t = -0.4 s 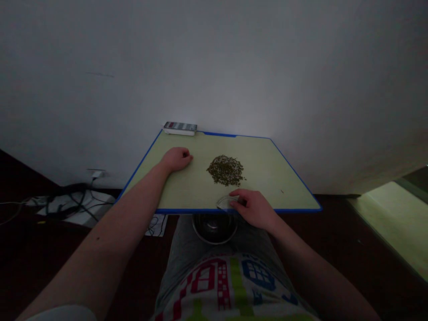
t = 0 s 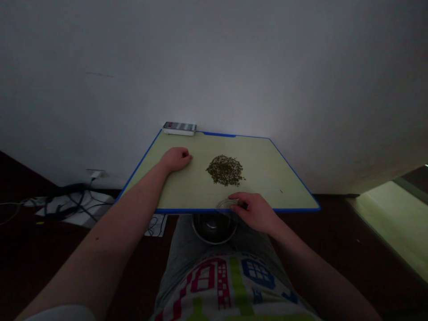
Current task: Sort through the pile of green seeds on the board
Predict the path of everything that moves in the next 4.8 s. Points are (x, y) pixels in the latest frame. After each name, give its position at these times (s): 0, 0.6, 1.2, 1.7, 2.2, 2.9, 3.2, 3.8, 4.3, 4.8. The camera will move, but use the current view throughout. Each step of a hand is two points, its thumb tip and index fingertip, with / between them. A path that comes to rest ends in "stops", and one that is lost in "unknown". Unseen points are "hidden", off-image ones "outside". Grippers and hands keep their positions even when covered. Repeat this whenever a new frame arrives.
clear plastic scraper: (228, 205) (247, 199) (247, 192) (247, 189) (245, 191) (240, 197) (243, 199) (229, 198) (242, 197) (218, 192)
right hand: (233, 205)/(228, 199) (254, 204)/(249, 202) (253, 197)/(246, 194) (250, 191)/(245, 189) (252, 195)/(246, 192) (246, 200)/(240, 198) (249, 202)/(243, 201) (234, 202)/(230, 200) (247, 200)/(244, 198) (219, 204)/(215, 197)

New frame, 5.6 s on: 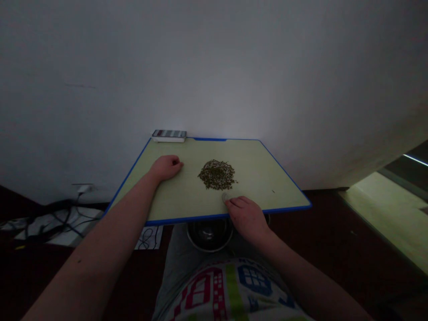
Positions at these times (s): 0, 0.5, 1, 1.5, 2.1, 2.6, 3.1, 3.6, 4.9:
clear plastic scraper: (227, 198) (231, 195) (244, 190) (243, 191) (245, 189) (248, 180) (247, 184) (246, 179) (244, 186)
right hand: (230, 210)/(224, 201) (234, 205)/(229, 200) (249, 196)/(244, 194) (248, 196)/(242, 195) (251, 194)/(245, 192) (251, 184)/(247, 182) (252, 188)/(248, 187) (248, 183)/(244, 181) (251, 190)/(246, 190)

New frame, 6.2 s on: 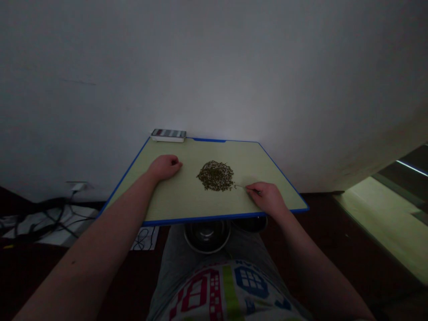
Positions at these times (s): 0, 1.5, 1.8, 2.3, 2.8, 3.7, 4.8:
right hand: (249, 190)/(245, 188) (246, 197)/(241, 197) (243, 197)/(238, 196) (244, 197)/(240, 195) (246, 192)/(242, 191) (245, 192)/(241, 190) (243, 188)/(242, 188)

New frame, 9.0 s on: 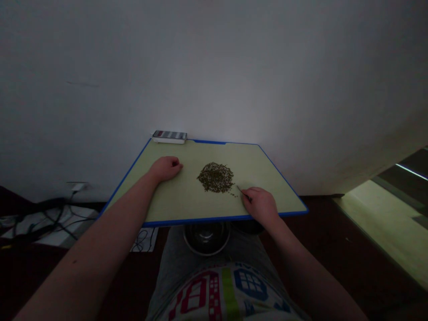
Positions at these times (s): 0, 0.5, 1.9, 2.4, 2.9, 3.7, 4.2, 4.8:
clear plastic scraper: (241, 190) (242, 186) (243, 189) (241, 189) (244, 183) (253, 157) (239, 160) (235, 164)
right hand: (245, 195)/(240, 194) (245, 191)/(241, 189) (248, 192)/(243, 192) (245, 191)/(240, 191) (248, 186)/(245, 185) (253, 159)/(255, 157) (243, 164)/(242, 163) (238, 168)/(240, 170)

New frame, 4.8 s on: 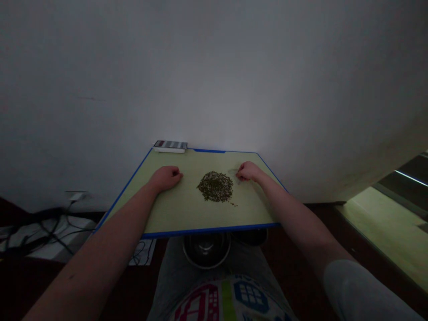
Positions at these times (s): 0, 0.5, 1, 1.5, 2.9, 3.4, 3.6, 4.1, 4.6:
clear plastic scraper: (234, 173) (249, 178) (256, 176) (244, 188) (240, 192) (241, 197) (242, 199) stops
right hand: (238, 177)/(240, 178) (251, 181)/(253, 181) (260, 180)/(258, 180) (251, 191)/(248, 193) (246, 197)/(241, 196) (246, 201)/(241, 201) (248, 202)/(243, 202) (249, 206)/(243, 206) (246, 206)/(241, 207)

